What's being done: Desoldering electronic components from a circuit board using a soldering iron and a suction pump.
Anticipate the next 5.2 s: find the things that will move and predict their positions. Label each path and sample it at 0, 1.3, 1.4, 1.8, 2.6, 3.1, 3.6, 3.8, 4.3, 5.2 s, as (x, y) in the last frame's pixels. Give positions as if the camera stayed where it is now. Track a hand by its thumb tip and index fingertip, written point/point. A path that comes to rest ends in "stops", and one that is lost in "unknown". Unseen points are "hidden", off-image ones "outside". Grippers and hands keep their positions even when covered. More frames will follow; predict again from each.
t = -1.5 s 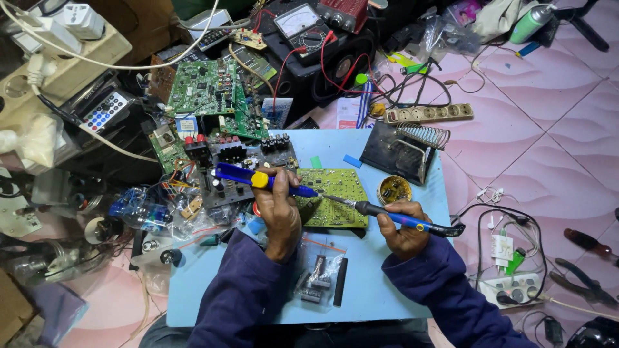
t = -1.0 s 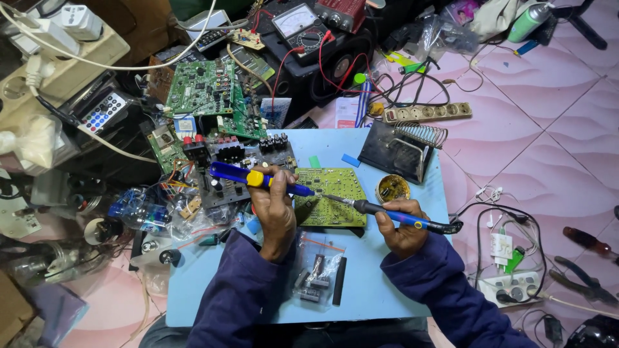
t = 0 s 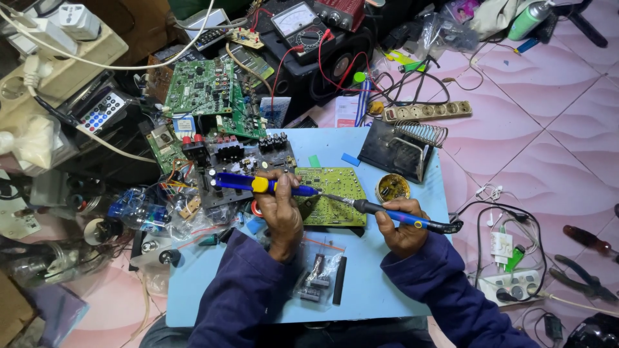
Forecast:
blue and yellow desoldering pump: (267, 186) (253, 179) (252, 173) (302, 173) (299, 178) (286, 177) (297, 185) (299, 186) stops
blue soldering iron: (392, 214) (405, 210) (400, 209) (381, 200) (370, 195) (363, 197) (362, 198) (361, 198) (363, 198) (406, 205)
left hand: (283, 177)/(274, 176) (266, 168)/(256, 166) (274, 161)/(267, 158) (305, 185)/(299, 166) (318, 192)/(302, 186) (304, 191)/(295, 183) (308, 198)/(302, 193) stops
right hand: (380, 211)/(389, 207) (395, 207)/(403, 204) (388, 209)/(398, 203) (369, 210)/(368, 202) (341, 225)/(356, 192) (339, 225)/(352, 199) (337, 226)/(351, 198) (337, 226)/(350, 198) (337, 226)/(351, 195) (409, 202)/(406, 200)

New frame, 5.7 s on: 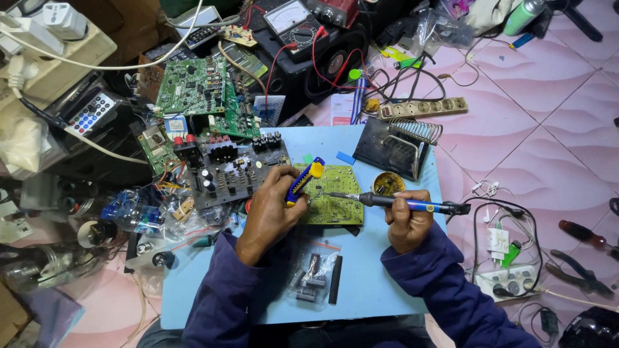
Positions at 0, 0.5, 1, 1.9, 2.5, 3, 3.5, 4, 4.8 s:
blue and yellow desoldering pump: (299, 185) (299, 185) (300, 186) (301, 186) (304, 186) (304, 186) (299, 183) (287, 178) (290, 177)
right hand: (400, 198)/(394, 198) (394, 200)/(391, 199) (386, 199)/(391, 198) (388, 201)/(393, 199) (389, 201)/(393, 200) (386, 202)/(392, 201) stops

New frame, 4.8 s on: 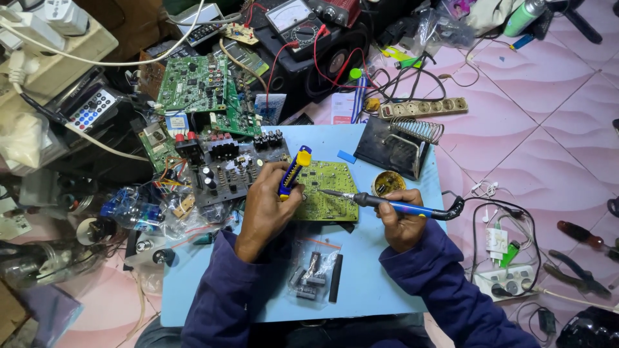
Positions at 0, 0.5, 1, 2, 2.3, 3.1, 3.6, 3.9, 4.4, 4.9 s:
blue and yellow desoldering pump: (291, 176) (298, 181) (301, 182) (301, 183) (300, 182) (297, 180) (296, 180) (296, 179) (290, 178) (283, 173)
right hand: (383, 201)/(388, 199) (384, 200)/(388, 198) (382, 199)/(387, 198) (378, 210)/(384, 206) (376, 212)/(383, 210) (376, 212)/(380, 209) (377, 212)/(381, 208) (378, 212)/(382, 208) (375, 211)/(380, 209) (371, 211)/(377, 209)

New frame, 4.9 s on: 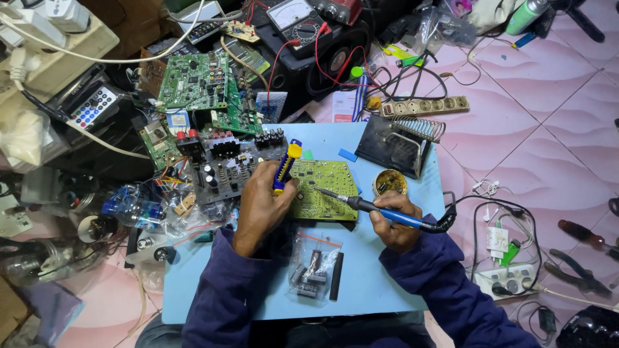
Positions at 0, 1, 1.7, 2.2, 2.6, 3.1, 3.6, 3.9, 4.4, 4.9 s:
blue and yellow desoldering pump: (284, 171) (246, 173) (255, 178) (214, 170) (208, 179) (222, 173) (252, 175) (255, 177) (259, 180) (231, 172)
left hand: (294, 180)/(287, 177) (257, 164)/(246, 162) (268, 168)/(255, 164) (195, 167)/(220, 155) (188, 172)/(220, 176) (221, 170)/(230, 169) (268, 168)/(258, 169) (270, 168)/(262, 170) (272, 170)/(267, 173) (231, 163)/(238, 167)
right hand: (373, 209)/(379, 207) (367, 214)/(372, 212) (367, 212)/(372, 210) (367, 213)/(372, 211) (367, 212)/(372, 210) (365, 213)/(370, 209) (366, 212)/(370, 209) (366, 212)/(371, 209) (367, 210)/(370, 208) (386, 204)/(388, 199)

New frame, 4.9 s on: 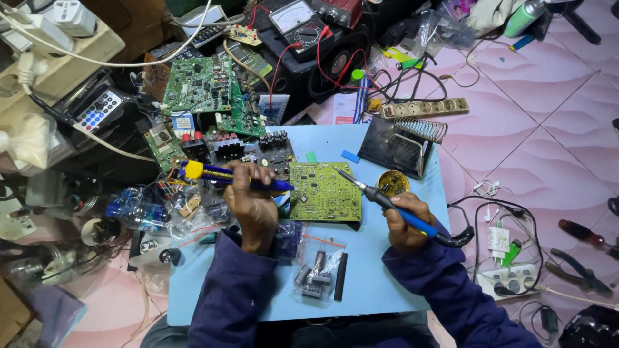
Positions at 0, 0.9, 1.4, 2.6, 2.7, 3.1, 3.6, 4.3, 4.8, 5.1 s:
blue and yellow desoldering pump: (237, 177) (222, 185) (227, 178) (229, 187) (229, 187) (229, 185) (253, 171) (286, 173) stops
blue soldering iron: (393, 207) (382, 206) (383, 203) (380, 202) (380, 202) (381, 202) (370, 195) (371, 194) (397, 204) (402, 212)
left hand: (236, 167)/(244, 172) (226, 181)/(237, 178) (237, 169)/(238, 166) (233, 189)/(243, 184) (235, 189)/(244, 184) (236, 186)/(242, 173) (267, 157)/(265, 161) (307, 187)/(295, 179) stops
right hand: (390, 207)/(392, 202) (373, 211)/(373, 200) (371, 213)/(374, 197) (368, 215)/(372, 198) (368, 215)/(372, 198) (366, 216)/(368, 199) (345, 217)/(357, 193) (346, 218)/(357, 192) (394, 212)/(400, 196) (392, 215)/(400, 204)

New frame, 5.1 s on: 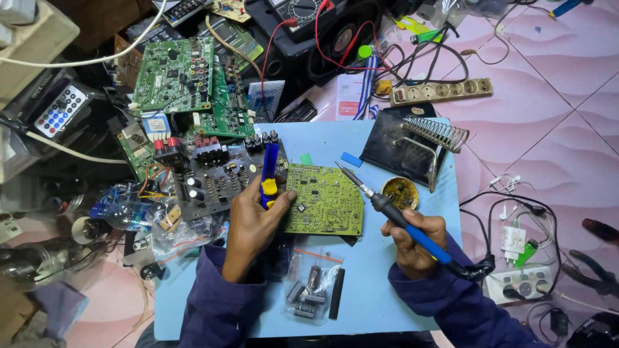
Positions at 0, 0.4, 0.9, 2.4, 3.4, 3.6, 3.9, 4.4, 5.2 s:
blue and yellow desoldering pump: (269, 183) (270, 186) (265, 184) (269, 185) (267, 182) (262, 182) (264, 185) (245, 187) (230, 198)
blue soldering iron: (403, 224) (413, 234) (406, 234) (395, 236) (387, 235) (383, 235) (380, 234) (375, 233) (378, 228)
yellow-green circuit board: (324, 200) (321, 198) (324, 197) (321, 197) (318, 196) (315, 194) (314, 194) (309, 194) (309, 194)
left hand: (293, 194)/(284, 185) (292, 194)/(285, 191) (290, 192)/(284, 177) (293, 191)/(287, 177) (290, 190)/(283, 183) (285, 187)/(278, 173) (282, 190)/(271, 178) (270, 188)/(256, 185) (255, 187)/(243, 186)
right hand: (393, 227)/(402, 214) (411, 236)/(414, 225) (408, 242)/(413, 228) (392, 238)/(393, 231) (386, 239)/(386, 230) (381, 240)/(380, 228) (377, 239)/(377, 228) (373, 242)/(369, 226) (375, 233)/(374, 221)

